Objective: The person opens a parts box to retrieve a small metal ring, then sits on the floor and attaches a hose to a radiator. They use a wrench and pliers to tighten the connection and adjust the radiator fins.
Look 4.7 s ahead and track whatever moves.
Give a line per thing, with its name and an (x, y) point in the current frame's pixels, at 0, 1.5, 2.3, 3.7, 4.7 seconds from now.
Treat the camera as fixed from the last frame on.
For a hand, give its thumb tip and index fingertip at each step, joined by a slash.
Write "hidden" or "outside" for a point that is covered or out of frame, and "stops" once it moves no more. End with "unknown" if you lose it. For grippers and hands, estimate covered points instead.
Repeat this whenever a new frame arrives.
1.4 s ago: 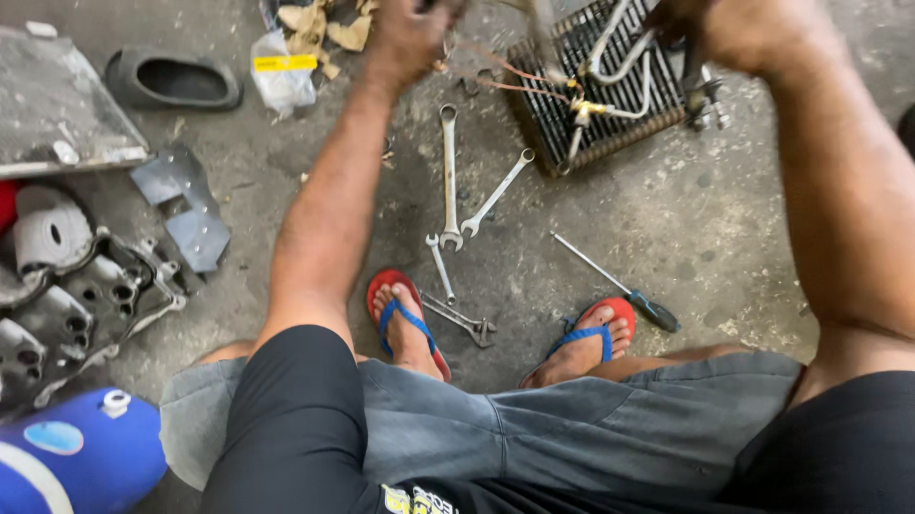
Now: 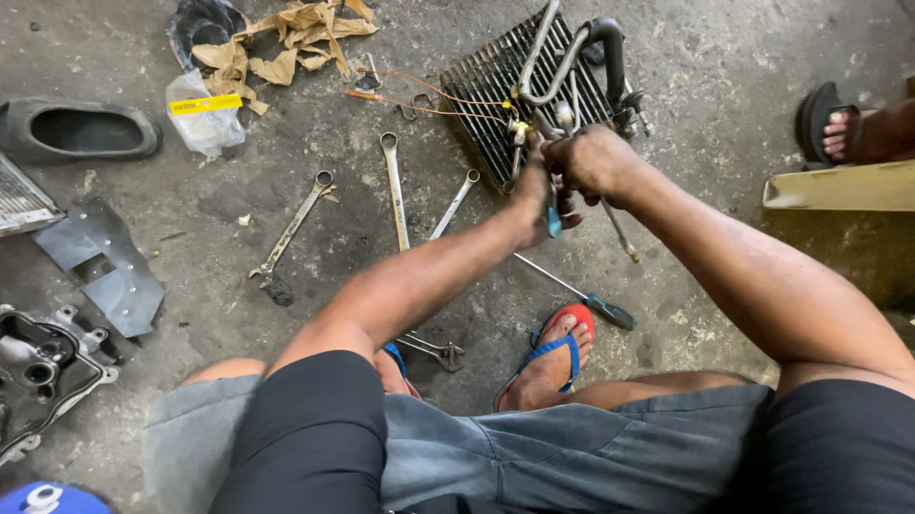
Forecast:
locking pliers with blue handle: (550, 200) (538, 189) (547, 200) (557, 184) (570, 182)
silver combination wrench: (615, 223) (580, 153) (628, 179) (603, 195) (597, 187)
left hand: (537, 139)/(568, 172) (550, 138)/(560, 186) (532, 212)/(551, 139) (563, 207)/(576, 165) (576, 198)/(588, 158)
right hand: (563, 171)/(558, 164) (575, 167)/(567, 135) (548, 237)/(564, 151) (601, 206)/(604, 213) (590, 202)/(597, 204)

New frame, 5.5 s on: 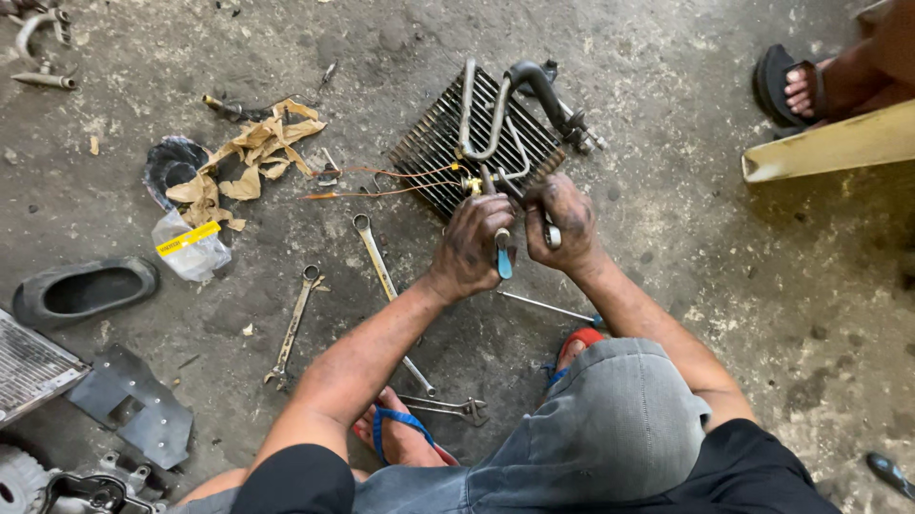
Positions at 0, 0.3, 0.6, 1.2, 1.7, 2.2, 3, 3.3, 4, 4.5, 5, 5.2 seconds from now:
locking pliers with blue handle: (500, 240) (505, 243) (504, 245) (509, 238) (503, 234) (504, 233) (505, 204) (502, 196) stops
silver combination wrench: (535, 214) (535, 213) (538, 218) (525, 241) (514, 204) (548, 207) (549, 204) (530, 199) (519, 194) stops
left hand: (513, 242)/(510, 214) (514, 244)/(513, 217) (513, 244)/(515, 218) (529, 251)/(517, 208) (531, 249)/(517, 212) (540, 262)/(527, 235) (548, 251)/(534, 240) (545, 248)/(531, 242) (539, 244)/(526, 252) (540, 253)/(530, 260) stops
right hand: (534, 202)/(529, 199) (536, 201)/(531, 199) (525, 234)/(511, 195) (520, 288)/(505, 225) (511, 269)/(516, 229) (582, 235)/(589, 251) (594, 236)/(589, 246) (555, 227)/(557, 246) (567, 199)/(560, 233) (569, 166)/(560, 209) (565, 152)/(554, 195) (567, 150)/(556, 192)

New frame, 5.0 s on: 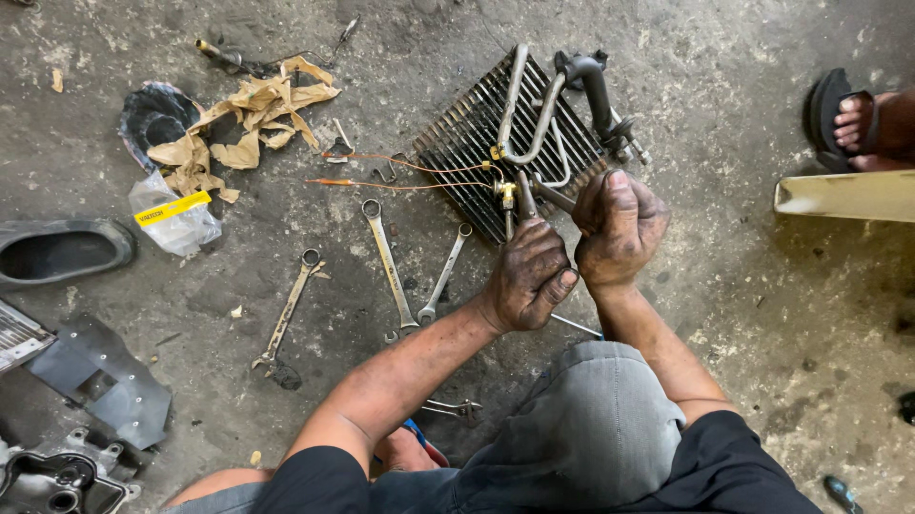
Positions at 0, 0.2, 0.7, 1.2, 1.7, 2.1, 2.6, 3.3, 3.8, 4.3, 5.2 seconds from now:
locking pliers with blue handle: (528, 203) (530, 204) (546, 234) (547, 240) (563, 242) (629, 273) (650, 293) (640, 273) stops
silver combination wrench: (562, 201) (565, 202) (635, 247) (614, 272) (598, 291) stops
thin copper tube with brass nut: (426, 168) (426, 168) (426, 168) (426, 168) (426, 168) (426, 168) (426, 168) (433, 156) (468, 160) (423, 116) (485, 103)
left hand: (574, 276)/(559, 278) (575, 277)/(560, 280) (564, 278)/(554, 249) (567, 278)/(566, 244) (554, 304)/(564, 298) (544, 296)/(552, 263) (359, 56)/(357, 77) (494, 152)/(491, 130) (451, 125)/(448, 123) (453, 117)/(427, 105) (486, 105)/(501, 104)
right hand: (626, 176)/(600, 217) (629, 175)/(603, 214) (690, 243)/(673, 274) (568, 272)/(575, 223) (575, 258)/(570, 247) (684, 283)/(685, 274) (674, 275)/(680, 243) (636, 199)/(651, 193) (663, 197)/(679, 193) (662, 208)/(672, 197) (669, 206)/(678, 195)

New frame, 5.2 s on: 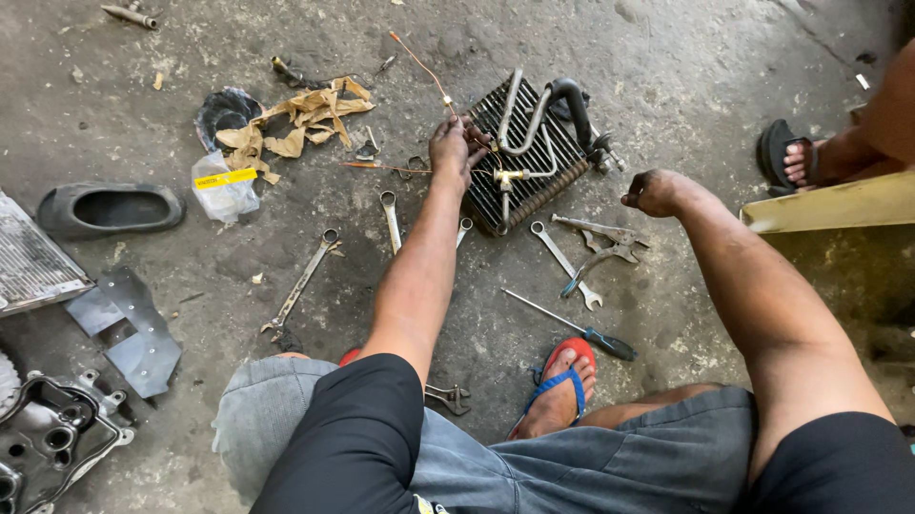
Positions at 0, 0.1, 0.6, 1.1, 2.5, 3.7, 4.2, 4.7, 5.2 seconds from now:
finned radiator core with pipes: (518, 153) (518, 153) (518, 153) (514, 154) (503, 164) (512, 167) (524, 171) (525, 171) (552, 185)
thin copper tube with brass nut: (445, 97) (450, 96) (455, 94) (456, 97) (445, 97) (466, 131) (475, 131) (478, 124) (485, 136)
left hand: (455, 119)/(467, 118) (459, 117)/(473, 118) (465, 109)/(474, 107) (467, 118)/(471, 114) (475, 134)/(484, 122) (493, 134)/(492, 144) (487, 148)/(479, 148) (481, 159)/(475, 142) (502, 188)/(478, 181)
right hand: (622, 199)/(630, 192) (620, 199)/(629, 192) (608, 203)/(618, 199) (565, 156)/(567, 149) (496, 116)/(479, 95) (544, 109)/(548, 96) (541, 128)/(552, 122) (529, 117)/(521, 114) (501, 132)/(498, 129)

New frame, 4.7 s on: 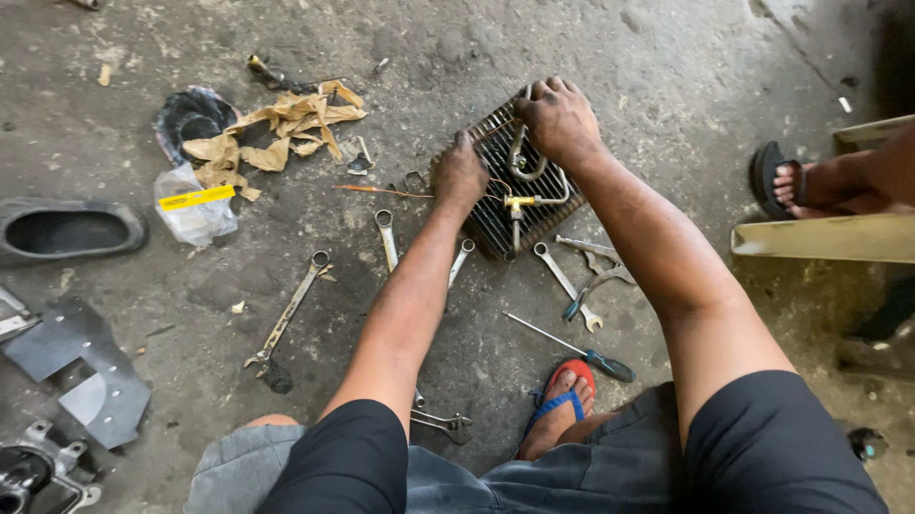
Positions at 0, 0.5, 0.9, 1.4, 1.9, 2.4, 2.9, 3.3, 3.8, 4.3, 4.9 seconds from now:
finned radiator core with pipes: (519, 177) (545, 191) (545, 191) (548, 174) (545, 178) stops
thin copper tube with brass nut: (483, 138) (478, 158) (489, 156) (519, 123) (542, 140) (525, 141) (531, 138) (547, 137) (550, 140) stops
left hand: (472, 160)/(465, 142) (494, 192)/(469, 184) (485, 186)/(468, 173) (510, 141)/(504, 117) (510, 131)/(504, 136) (515, 135)/(508, 133) (507, 136)/(502, 140) (515, 137)/(506, 143) (521, 141)/(515, 147) (518, 137)/(519, 120) (525, 134)/(520, 144)
right hand: (528, 123)/(519, 118) (496, 135)/(493, 131) (510, 141)/(506, 142) (577, 107)/(566, 90) (584, 141)/(578, 132) (554, 152)/(552, 131) (552, 144)/(550, 133) (552, 140)/(554, 129) (556, 145)/(558, 131) (563, 140)/(566, 125) (564, 145)/(568, 130)

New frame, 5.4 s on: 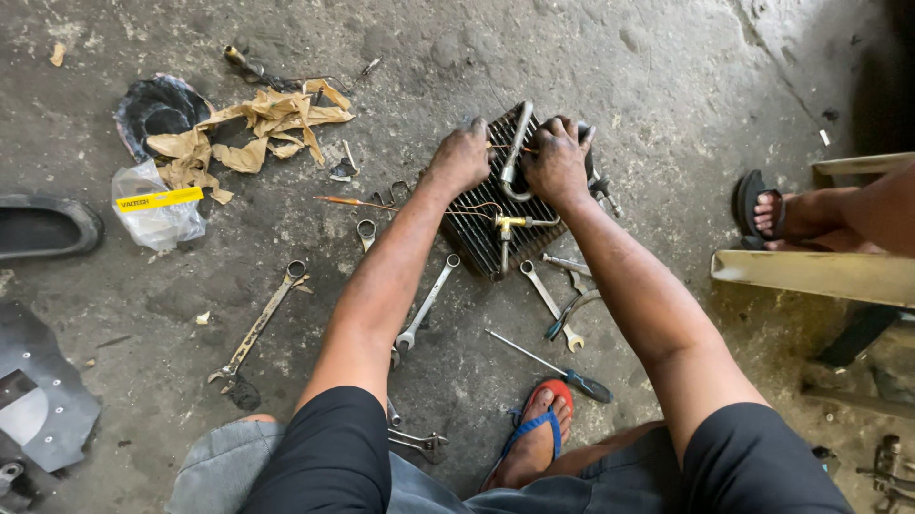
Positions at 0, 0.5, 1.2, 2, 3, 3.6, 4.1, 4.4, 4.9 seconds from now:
thin copper tube with brass nut: (503, 147) (504, 146) (520, 149) (525, 153) (527, 156) (526, 158) (524, 158) (520, 158) (490, 155)
left hand: (482, 153)/(477, 141) (480, 149)/(484, 143) (512, 152)/(512, 113) (498, 154)/(514, 128) (517, 158)/(515, 128) (514, 159)/(513, 132) (515, 161)/(510, 132) (496, 156)/(497, 128) (469, 168)/(466, 173)

